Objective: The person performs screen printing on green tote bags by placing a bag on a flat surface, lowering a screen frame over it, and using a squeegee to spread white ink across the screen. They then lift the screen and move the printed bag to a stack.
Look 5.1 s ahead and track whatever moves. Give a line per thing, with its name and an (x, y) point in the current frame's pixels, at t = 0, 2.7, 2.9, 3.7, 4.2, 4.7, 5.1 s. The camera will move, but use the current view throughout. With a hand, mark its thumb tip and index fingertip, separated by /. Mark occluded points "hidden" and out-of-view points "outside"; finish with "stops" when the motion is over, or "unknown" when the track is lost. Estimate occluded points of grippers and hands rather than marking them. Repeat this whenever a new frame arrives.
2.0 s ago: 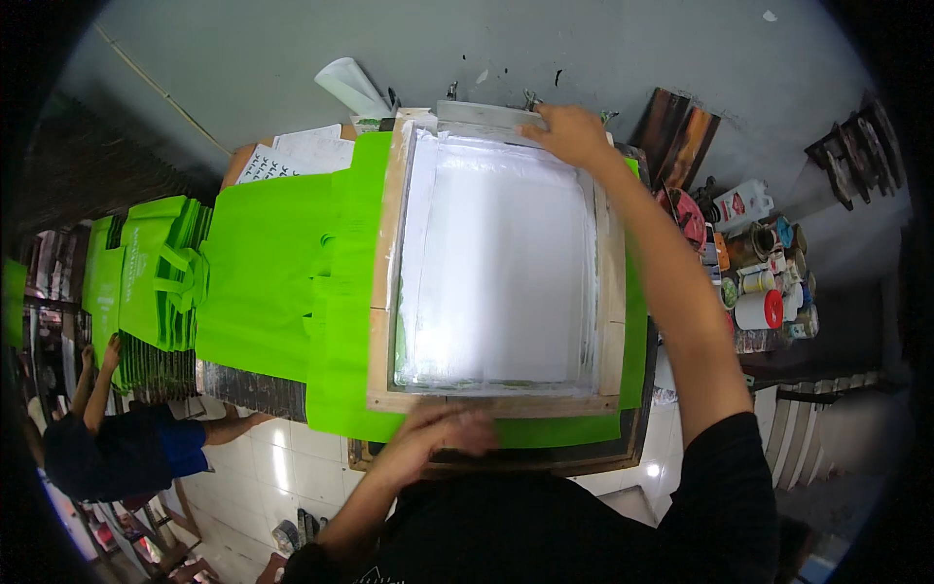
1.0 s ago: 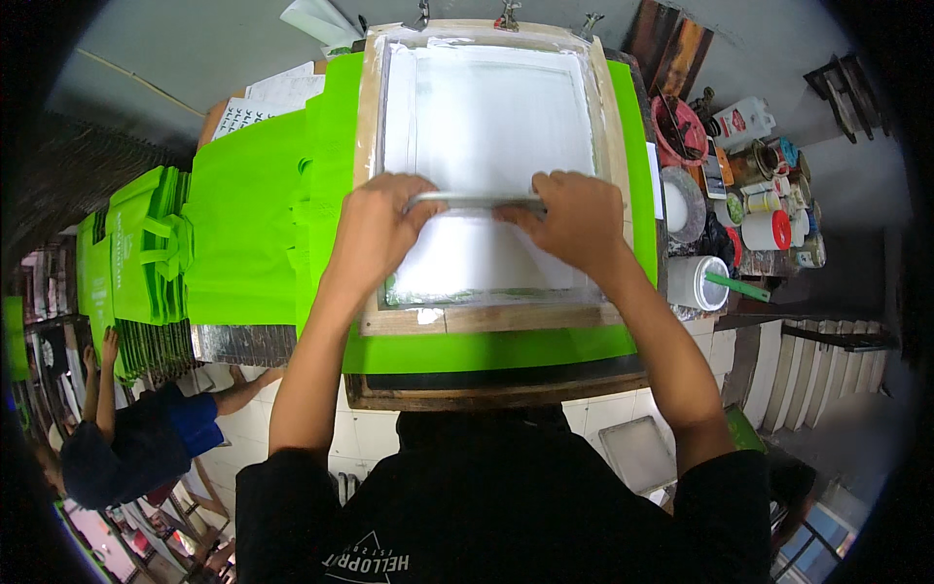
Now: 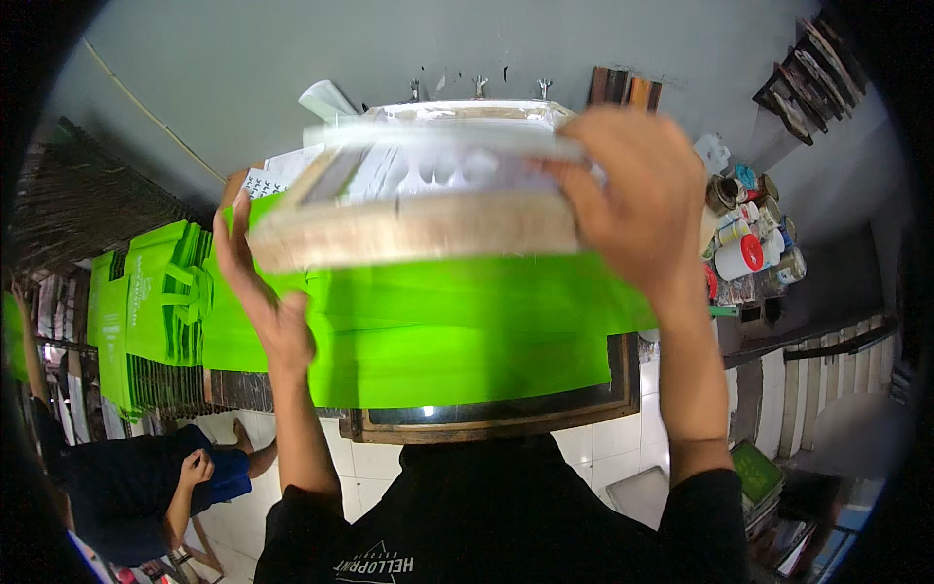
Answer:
metal squeegee: (445, 146) hidden hidden (477, 326) (468, 322) stops
wooden screen printing frame: (445, 182) hidden (440, 35) (474, 235) stops
green tote bag: (460, 372) (451, 251) (457, 245) (345, 221) stops
left hand: (302, 282)/(218, 212) (587, 183)/(536, 130) (592, 159)/(545, 121) (374, 371)/(401, 369) (470, 194)/(493, 149) (477, 189)/(500, 150) (476, 189)/(499, 155)

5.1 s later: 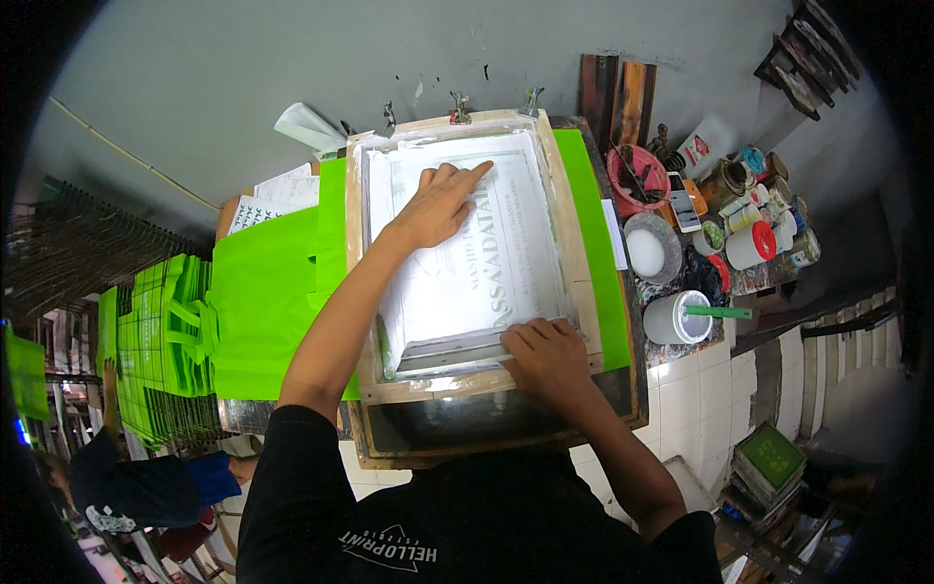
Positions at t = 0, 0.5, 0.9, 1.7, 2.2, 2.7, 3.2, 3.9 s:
metal squeegee: (467, 346) (467, 343) (461, 348) (430, 148) (425, 139) (436, 205) (453, 337) (440, 335)
left hand: (462, 204)/(484, 165) (336, 236)/(306, 208) (317, 406)/(312, 403) (316, 344)/(312, 332) (399, 145)/(391, 131) (406, 211)/(399, 202) (415, 346)/(412, 334) (373, 390)/(251, 340)
right hand: (507, 360)/(512, 345) (502, 341)/(508, 331) (503, 348)/(519, 338) (463, 152)/(469, 136) (443, 148)/(470, 129) (454, 210)/(493, 194) (478, 339)/(513, 320) (525, 335)/(521, 320)

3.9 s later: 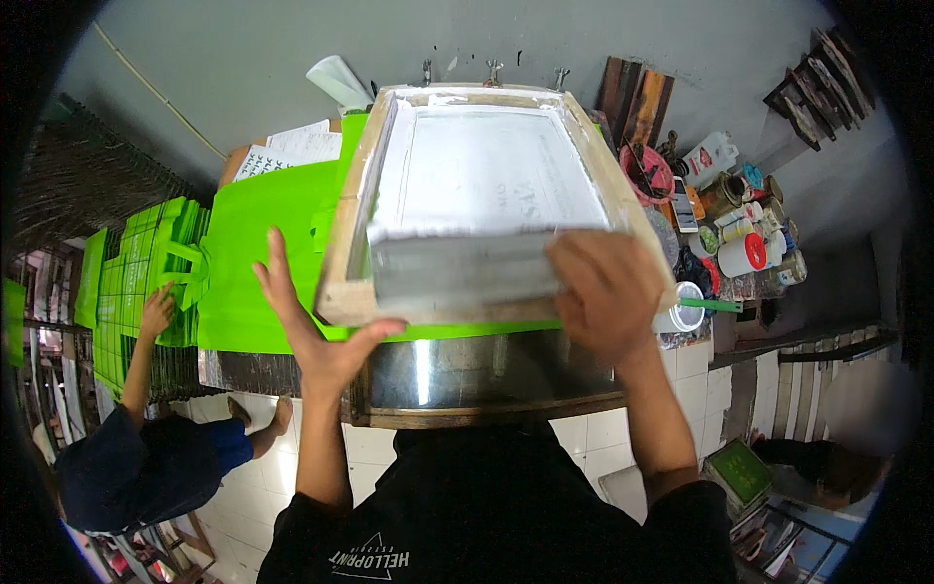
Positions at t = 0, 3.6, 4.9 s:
wooden screen printing frame: (489, 190) (518, 25) hidden
green tote bag: hidden (422, 271) (458, 245)
left hand: (392, 322)/(272, 251) (508, 377)/(523, 336) (591, 186)/(548, 124)
right hand: (554, 276)/(557, 257) outside unknown

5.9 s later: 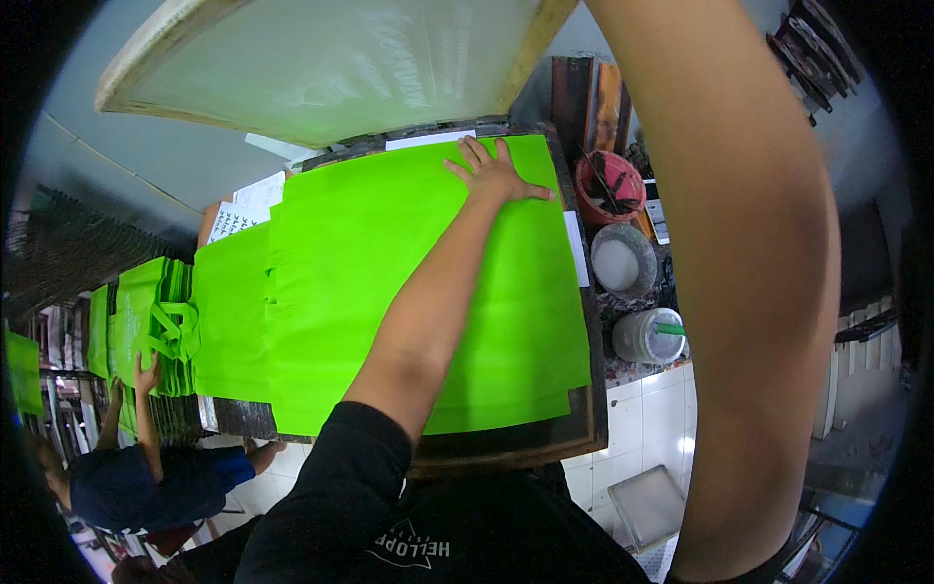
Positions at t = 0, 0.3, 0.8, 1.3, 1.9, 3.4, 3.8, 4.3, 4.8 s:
metal squeegee: hidden (266, 64) (399, 325) (396, 329) (386, 140) (414, 377) (355, 341) (280, 46) hidden
wooden screen printing frame: hidden (337, 128) (405, 273) (408, 270) (400, 265) (414, 271) (365, 278) (313, 132) (321, 84)
green tote bag: (423, 277) (300, 300) (300, 300) (300, 300) (300, 300) (300, 300) (300, 300) (397, 275) (290, 302)
left hand: (549, 196)/(495, 136) (396, 231)/(402, 184) (403, 407)/(418, 405) (404, 422)/(419, 411) (380, 400)/(403, 389) (372, 409)/(341, 363) (271, 399)/(201, 334) (301, 293)/(273, 274) (204, 305)/(188, 312)

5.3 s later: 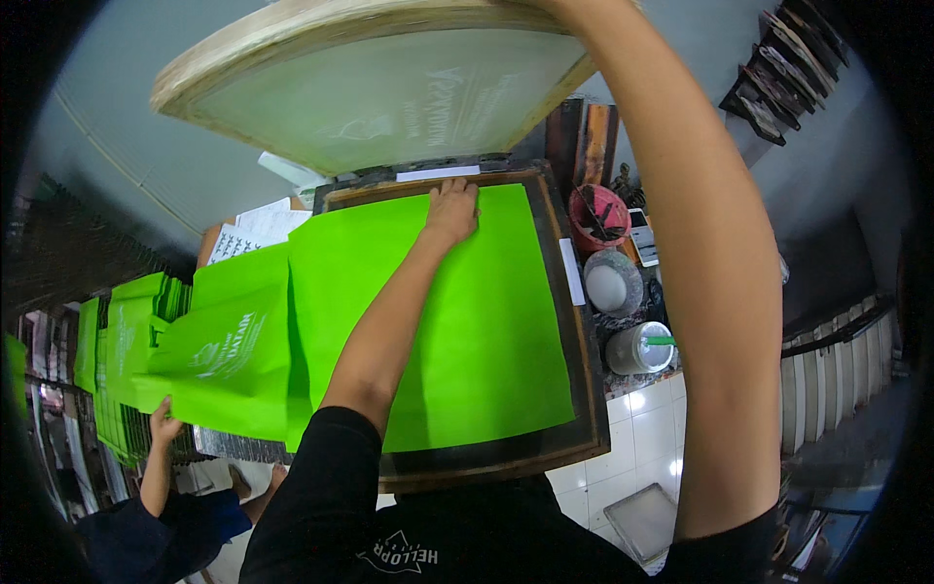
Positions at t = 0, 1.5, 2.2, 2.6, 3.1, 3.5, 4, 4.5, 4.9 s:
metal squeegee: hidden hidden (332, 8) (411, 354) (424, 378) stops
wooden screen printing frame: (387, 88) (373, 92) (417, 103) (431, 287) stops
green tote bag: (438, 314) hidden (312, 262) stops
right hand: outside outside (437, 0)/(454, 6) (471, 367)/(471, 350) (463, 377)/(466, 361) (459, 384)/(469, 370) stops

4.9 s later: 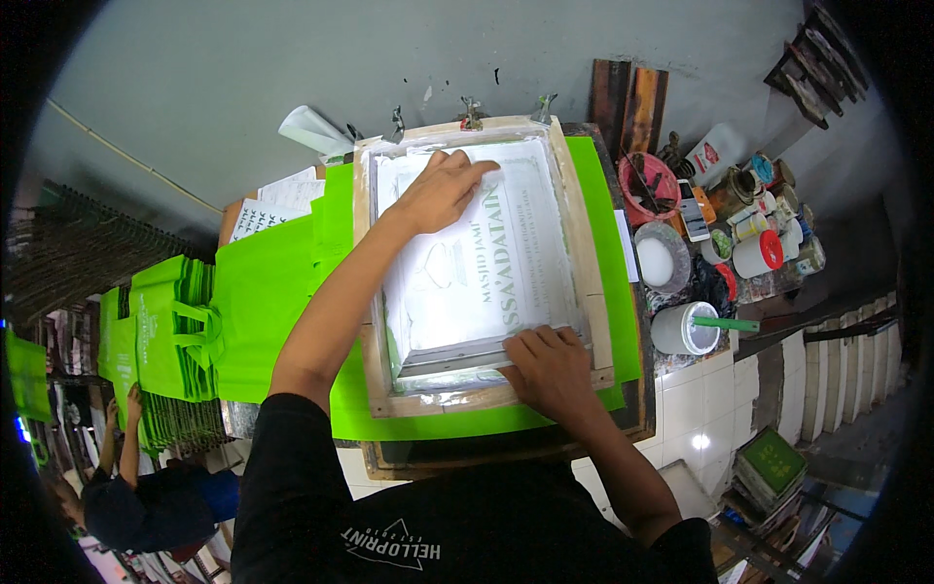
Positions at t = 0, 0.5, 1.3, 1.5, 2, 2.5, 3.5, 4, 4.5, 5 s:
metal squeegee: (467, 358) (464, 339) (446, 177) (437, 145) (441, 147) (451, 218) (469, 382) (381, 53) hidden hidden
wooden screen printing frame: (479, 263) (479, 263) (479, 263) (479, 263) (479, 263) (479, 263) (478, 267) (433, 151) (434, 62) (437, 56)
green tote bag: (337, 234) (337, 234) (337, 234) (337, 234) (337, 234) (337, 234) (337, 234) (337, 234) (470, 268) (386, 291)
left hand: (466, 189)/(492, 164) (312, 305)/(293, 293) (332, 381)/(330, 379) (327, 372)/(330, 367) (415, 155)/(410, 138) (422, 229)/(417, 216) (422, 409)/(348, 372) (252, 314)/(234, 265) (331, 304)/(305, 281) (248, 320)/(232, 314)
right hand: (507, 366)/(515, 351) (505, 346)/(527, 338) (475, 187)/(491, 171) (465, 152)/(479, 128) (450, 160)/(481, 134) (463, 229)/(502, 209) (526, 386)/(523, 372) (513, 54)/(558, 58) outside outside

